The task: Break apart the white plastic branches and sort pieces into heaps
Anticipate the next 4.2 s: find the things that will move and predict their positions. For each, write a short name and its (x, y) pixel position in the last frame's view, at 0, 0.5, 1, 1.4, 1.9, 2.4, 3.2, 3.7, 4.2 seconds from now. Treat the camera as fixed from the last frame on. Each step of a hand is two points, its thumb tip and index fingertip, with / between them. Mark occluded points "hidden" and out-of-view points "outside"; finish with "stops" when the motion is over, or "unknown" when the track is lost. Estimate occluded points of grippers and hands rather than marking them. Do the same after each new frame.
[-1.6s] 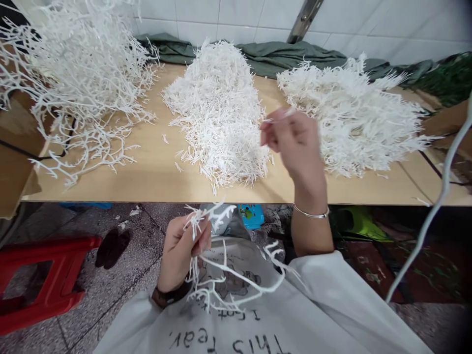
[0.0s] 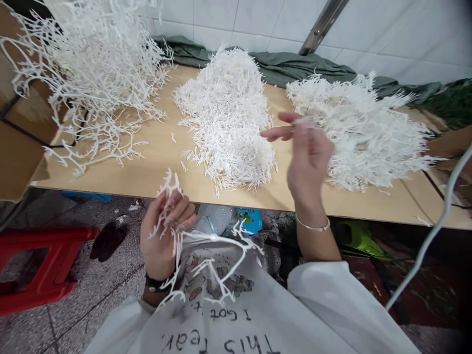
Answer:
right hand: (306, 118)/(277, 125) (265, 148)/(260, 132) (246, 182)/(240, 167) (249, 196)/(240, 185) (233, 230)/(223, 225) (263, 228)/(259, 217) (267, 172)/(269, 152) (266, 171)/(268, 153) (267, 171)/(268, 156)

